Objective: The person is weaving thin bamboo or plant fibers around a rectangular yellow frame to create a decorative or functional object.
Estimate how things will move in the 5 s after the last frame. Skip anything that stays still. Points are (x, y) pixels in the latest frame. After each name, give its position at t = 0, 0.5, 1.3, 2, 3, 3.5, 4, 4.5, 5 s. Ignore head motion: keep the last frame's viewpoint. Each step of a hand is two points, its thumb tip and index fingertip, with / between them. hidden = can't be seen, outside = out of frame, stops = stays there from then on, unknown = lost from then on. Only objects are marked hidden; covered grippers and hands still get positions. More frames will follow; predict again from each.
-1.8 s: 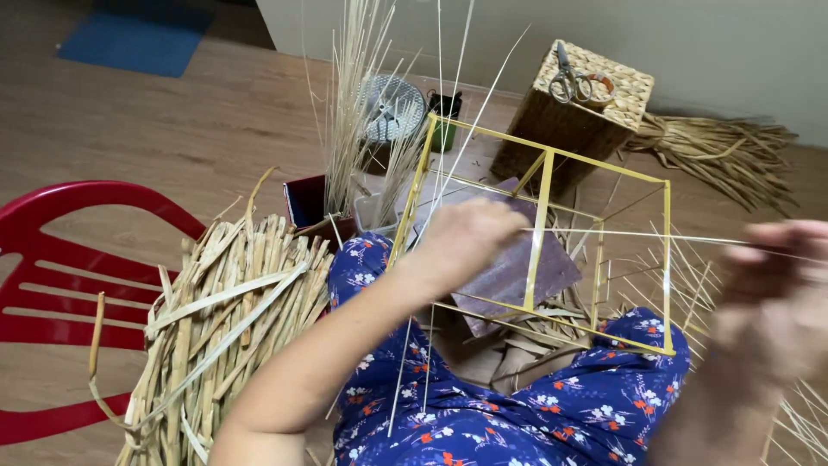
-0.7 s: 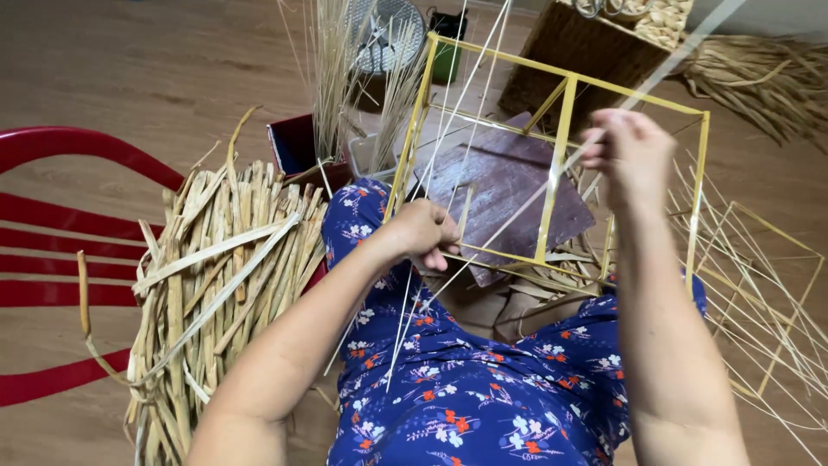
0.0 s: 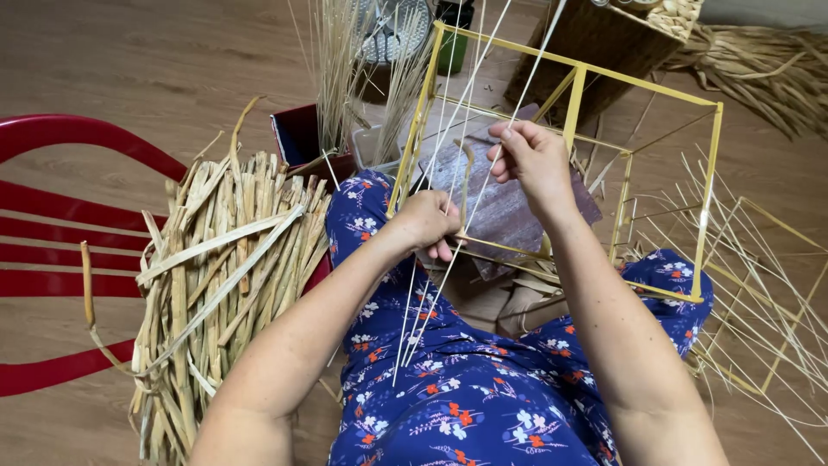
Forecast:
flat tan binding strip: (466, 188) (451, 186) (495, 270) (541, 294) (470, 252) (513, 208) (474, 244) (503, 258) (486, 225)
thin pale bamboo stick: (497, 158) (489, 176) (476, 184) (503, 190) (486, 174) (478, 166) (493, 169) (476, 176) (479, 166)
left hand: (456, 223)/(456, 221) (456, 233)/(465, 226) (467, 217)/(463, 230) (459, 225)/(468, 217) (476, 229)/(463, 243) (479, 238)/(474, 227) (473, 230)/(465, 236) (470, 242)/(475, 225) (483, 235)/(469, 228)
right hand: (506, 131)/(493, 130) (468, 270)/(472, 239) (500, 285)/(503, 269) (527, 258)/(514, 260) (476, 257)/(476, 241) (565, 220)/(531, 212) (476, 250)/(475, 230) (526, 262)/(514, 266) (505, 224)/(502, 213)

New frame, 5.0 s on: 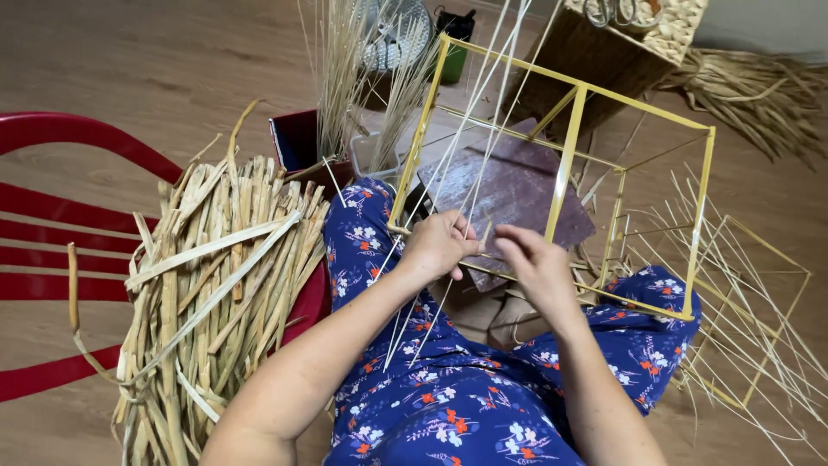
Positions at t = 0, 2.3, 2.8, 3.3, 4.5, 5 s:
yellow rectangular wire frame: (556, 181) (562, 244) (549, 180) (548, 171) (548, 175) (552, 176)
flat tan binding strip: (485, 239) hidden (485, 222) (472, 208) (482, 269) (475, 260)
thin pale bamboo stick: (479, 181) (434, 334) (489, 177) (483, 178) (502, 180) (502, 180)
thin pale bamboo stick: hidden outside (646, 194) (625, 208) (497, 186) (498, 194)
left hand: (481, 249)/(468, 241) outside (468, 243)/(463, 229) (472, 237)/(468, 237) (468, 236)/(468, 230) (472, 241)/(479, 245)
right hand: (503, 239)/(500, 228) (771, 199)/(739, 194) outside/(809, 135) unknown

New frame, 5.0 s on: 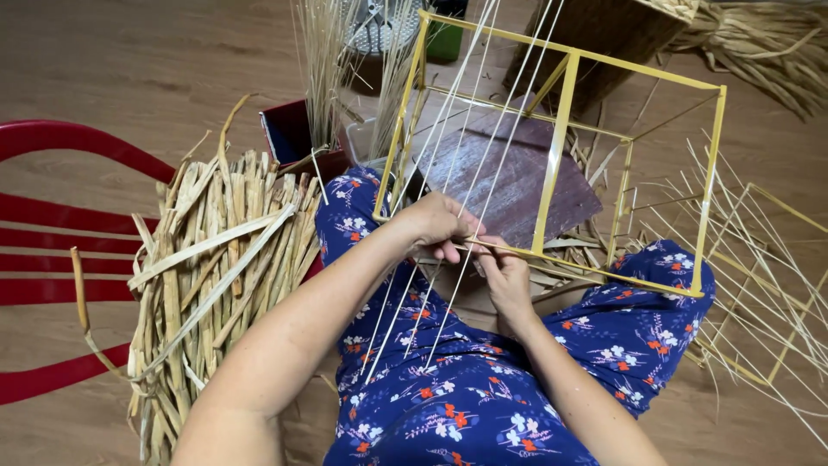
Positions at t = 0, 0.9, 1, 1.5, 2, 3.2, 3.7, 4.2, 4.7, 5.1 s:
flat tan binding strip: (476, 249) (519, 180) (482, 259) (527, 280) (504, 220) (528, 203) (519, 194) (529, 190) (518, 215) (522, 206)
thin pale bamboo stick: (415, 168) (415, 168) (415, 168) (415, 168) (415, 168) (415, 168) (415, 168) (415, 168) (461, 213) (526, 185)
left hand: (471, 229)/(479, 232) (485, 233)/(475, 234) (484, 233)/(475, 237) (485, 240)/(486, 226) (492, 234)/(480, 233) (497, 236)/(493, 223) (499, 236)/(494, 230) (470, 251)/(471, 225) (334, 238)/(335, 232) (334, 223)/(316, 233)
right hand: (479, 252)/(472, 243) (510, 268)/(498, 254) (495, 267)/(492, 240) (529, 256)/(514, 254) (495, 257)/(498, 226) (552, 210)/(533, 199) (524, 237)/(529, 213) (506, 226)/(525, 183) stops

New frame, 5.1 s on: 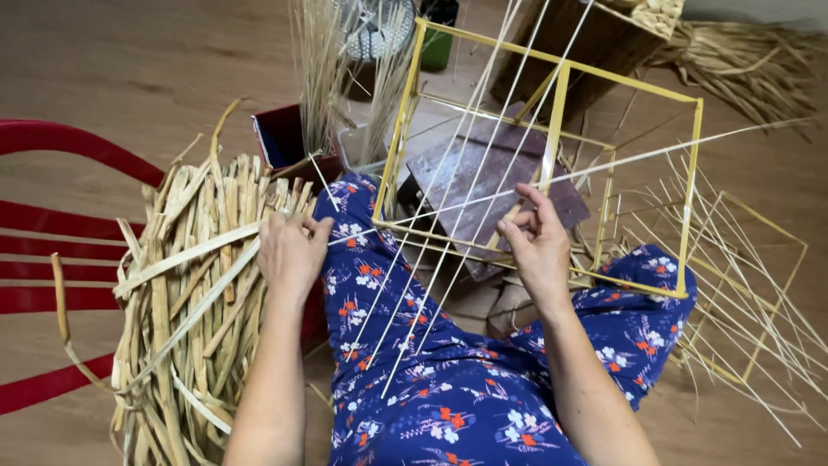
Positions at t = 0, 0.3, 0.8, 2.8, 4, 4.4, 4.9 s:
yellow rectangular wire frame: (542, 160) (543, 160) (546, 167) (541, 190) (574, 216) (554, 195) (554, 195)
flat tan binding strip: (515, 210) (516, 205) (519, 201) (516, 213) (506, 261) (506, 261) (505, 229)
thin pale bamboo stick: hidden hidden hidden hidden hidden (776, 184) (664, 177)
thin pale bamboo stick: (517, 190) (494, 144) (468, 149) (419, 167) stops
left hand: (329, 225)/(310, 235) (329, 254)/(320, 256) (331, 266)/(327, 272) outside unknown
right hand: (502, 226)/(519, 189) (501, 223)/(519, 185) (499, 225)/(516, 187) (504, 238)/(516, 205) (505, 206)/(508, 178) (786, 138)/(740, 129) (635, 208)/(619, 202)

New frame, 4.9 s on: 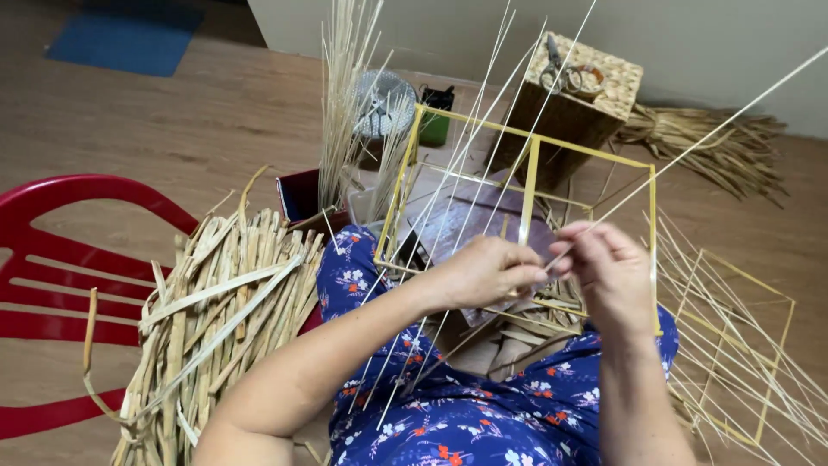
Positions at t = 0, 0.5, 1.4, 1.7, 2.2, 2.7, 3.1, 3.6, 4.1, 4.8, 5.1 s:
yellow rectangular wire frame: (521, 220) (514, 195) stops
flat tan binding strip: (486, 254) (488, 234) (475, 224) (472, 225) (474, 216) (470, 290) (469, 281) (492, 286) (481, 281) (506, 241) (483, 286)
thin pale bamboo stick: (621, 202) (629, 212) (541, 206) (498, 210) (501, 206) (499, 219) (497, 221) (501, 204) (507, 203) (523, 202) (531, 207)
left hand: (538, 276)/(534, 279) (469, 260)/(463, 242) (470, 264)/(467, 264) (468, 261)/(467, 262) (471, 259)/(468, 255) (471, 259)/(469, 253) (467, 264)/(478, 266) (479, 263)/(478, 262) (482, 261)/(475, 269) (488, 264)/(481, 261) (487, 263)/(482, 276)

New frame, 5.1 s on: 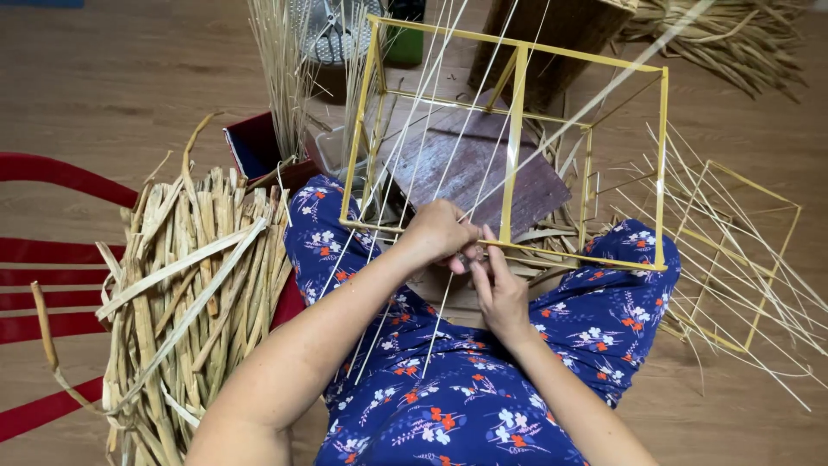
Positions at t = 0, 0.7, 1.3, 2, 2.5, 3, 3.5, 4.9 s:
yellow rectangular wire frame: (508, 146) (506, 144) (506, 146) (511, 163) (514, 168) (516, 171) (504, 183) (507, 171)
flat tan binding strip: (475, 252) (491, 228) (496, 206) (510, 199) (509, 206) (506, 212) (497, 226) (502, 218)
thin pale bamboo stick: (524, 163) (484, 165) (498, 167) (480, 176) (488, 165) stops
left hand: (478, 228)/(473, 242) (446, 213)/(440, 188) (484, 233)/(476, 221) (477, 227)/(473, 209) outside outside outside outside
right hand: (476, 264)/(484, 238) (514, 217)/(499, 219) (529, 210)/(513, 204) (492, 231)/(504, 235) (495, 233)/(505, 241) (493, 235)/(501, 240) (496, 229)/(528, 195) (515, 244)/(507, 232)

